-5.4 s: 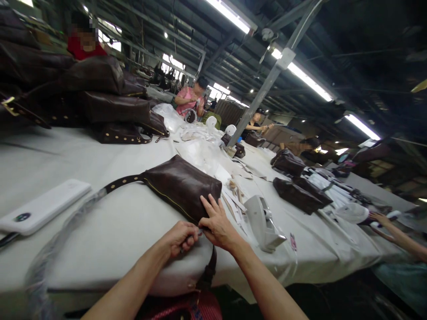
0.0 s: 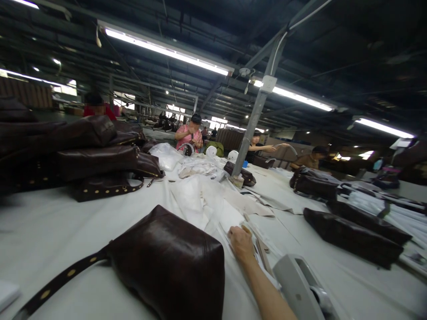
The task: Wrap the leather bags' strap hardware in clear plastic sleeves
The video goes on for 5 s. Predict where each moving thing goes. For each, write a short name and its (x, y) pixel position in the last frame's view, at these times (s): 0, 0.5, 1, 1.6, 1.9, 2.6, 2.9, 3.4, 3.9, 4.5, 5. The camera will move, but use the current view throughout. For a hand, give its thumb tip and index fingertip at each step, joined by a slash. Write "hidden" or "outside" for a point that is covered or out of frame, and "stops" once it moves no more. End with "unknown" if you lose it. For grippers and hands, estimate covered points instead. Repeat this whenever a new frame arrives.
dark brown leather bag with strap: (170, 262) (170, 262) (170, 262) (170, 262) (170, 262) (170, 262) (170, 262) (170, 267) (156, 297) (158, 298) (159, 304)
right hand: (232, 234)/(230, 237) (237, 232)/(239, 236) (256, 293)/(256, 300) (245, 296)/(246, 313) (248, 295)/(248, 311) outside outside outside unknown

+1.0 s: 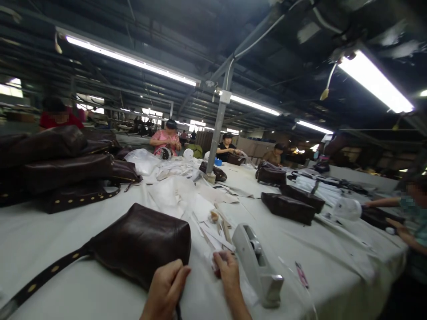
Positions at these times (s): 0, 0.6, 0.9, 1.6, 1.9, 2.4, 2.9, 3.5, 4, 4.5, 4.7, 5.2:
dark brown leather bag with strap: (143, 244) (143, 244) (143, 244) (143, 244) (143, 244) (148, 251) (136, 266) (137, 266) (138, 268) stops
small clear plastic sleeve: hidden hidden (216, 213) outside outside outside outside hidden hidden hidden hidden hidden
left hand: (184, 278)/(172, 301) (219, 221)/(218, 219) (222, 212)/(219, 209) outside outside outside outside unknown
right hand: (213, 255)/(215, 262) (208, 260)/(208, 272) (209, 259)/(209, 270) outside outside outside outside unknown

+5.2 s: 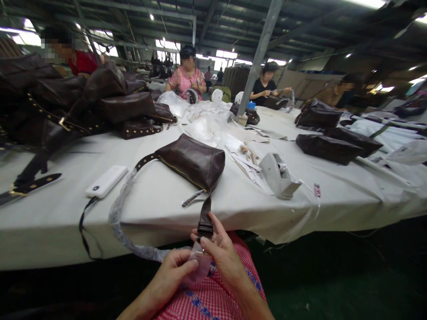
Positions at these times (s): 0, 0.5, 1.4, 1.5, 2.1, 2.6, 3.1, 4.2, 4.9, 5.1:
small clear plastic sleeve: (197, 267) (197, 272) (197, 272) (195, 270) (187, 269) (187, 264) (194, 265) (195, 263) (201, 265) (202, 264)
left hand: (201, 263)/(203, 270) (204, 256)/(207, 259) (201, 269)/(200, 273) (198, 269)/(196, 273) (193, 267)/(187, 269) (188, 270)/(188, 272) (193, 272)/(195, 270) (197, 270)/(195, 262) (199, 269)/(196, 255) (200, 266)/(196, 254)
right hand: (202, 236)/(209, 213) (200, 239)/(202, 224) (201, 235)/(202, 221) (203, 235)/(204, 219) (200, 249)/(199, 221) (197, 237)/(201, 214) (196, 240)/(199, 217) (206, 237)/(207, 215) stops

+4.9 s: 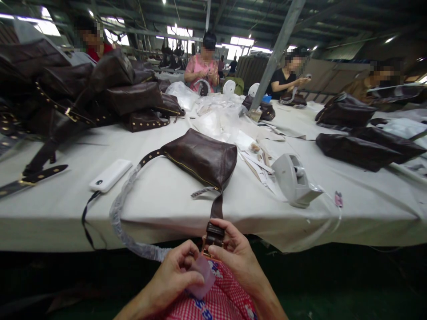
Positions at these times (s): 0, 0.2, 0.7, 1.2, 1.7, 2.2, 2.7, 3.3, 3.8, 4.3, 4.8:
small clear plastic sleeve: (202, 276) (203, 276) (203, 275) (202, 276) (201, 273) (202, 270) (200, 265) (203, 265) (199, 264) (197, 265) (199, 260)
left hand: (199, 282)/(197, 265) (201, 278)/(197, 264) (205, 273)/(201, 263) (208, 257)/(203, 260) (206, 254)/(203, 256) (204, 247)/(204, 248) (208, 242)/(205, 240) (208, 242)/(203, 242) (207, 243)/(205, 236) (205, 251)/(207, 254) (205, 248)/(207, 253)
right hand: (209, 249)/(211, 223) (207, 250)/(209, 223) (206, 250)/(207, 222) (206, 245)/(205, 223) (208, 239)/(205, 221) (209, 238)/(206, 221) (211, 238)/(205, 225) (214, 230)/(218, 224) (214, 228)/(216, 235) (210, 228)/(210, 231) (208, 227)/(210, 227)

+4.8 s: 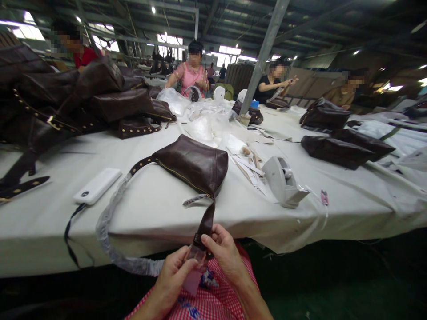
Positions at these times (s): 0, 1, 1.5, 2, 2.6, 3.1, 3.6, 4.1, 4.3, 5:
small clear plastic sleeve: (193, 272) (194, 273) (195, 273) (194, 281) (195, 277) (194, 278) (194, 279) (200, 281) (200, 281) (197, 275)
left hand: (199, 258)/(201, 263) (202, 263)/(204, 261) (204, 255)/(205, 255) (205, 260)/(206, 266) (207, 258)/(206, 260) (206, 257)/(207, 256) (204, 243)/(202, 243) (209, 246)/(206, 244) (208, 247)/(205, 245) (205, 244)/(199, 247)
right hand: (201, 236)/(204, 235) (201, 237)/(206, 239) (200, 239)/(207, 240) (200, 240)/(207, 241) (200, 242)/(207, 240) (200, 246)/(206, 245) (213, 239)/(212, 246) (215, 258)/(215, 264) (214, 258)/(216, 265) (212, 258)/(210, 263)

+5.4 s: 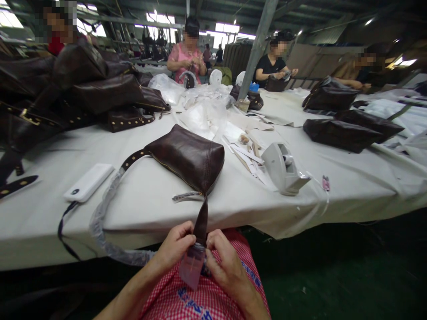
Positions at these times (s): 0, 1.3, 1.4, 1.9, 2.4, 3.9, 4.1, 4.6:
small clear plastic sleeve: (192, 267) (197, 274) (197, 275) (195, 271) (193, 270) (190, 268) (188, 271) (191, 270)
left hand: (195, 240)/(194, 241) (203, 242)/(194, 245) (203, 242)/(194, 245) (203, 243)/(195, 246) (200, 237)/(197, 249) (200, 251)/(200, 256) (196, 247)/(202, 246) (201, 241)/(202, 241)
right hand: (208, 250)/(208, 256) (212, 253)/(207, 254) (214, 252)/(206, 252) (207, 253)/(207, 256) (209, 243)/(211, 251) (201, 233)/(208, 226) (200, 234)/(207, 228) (217, 236)/(214, 241)

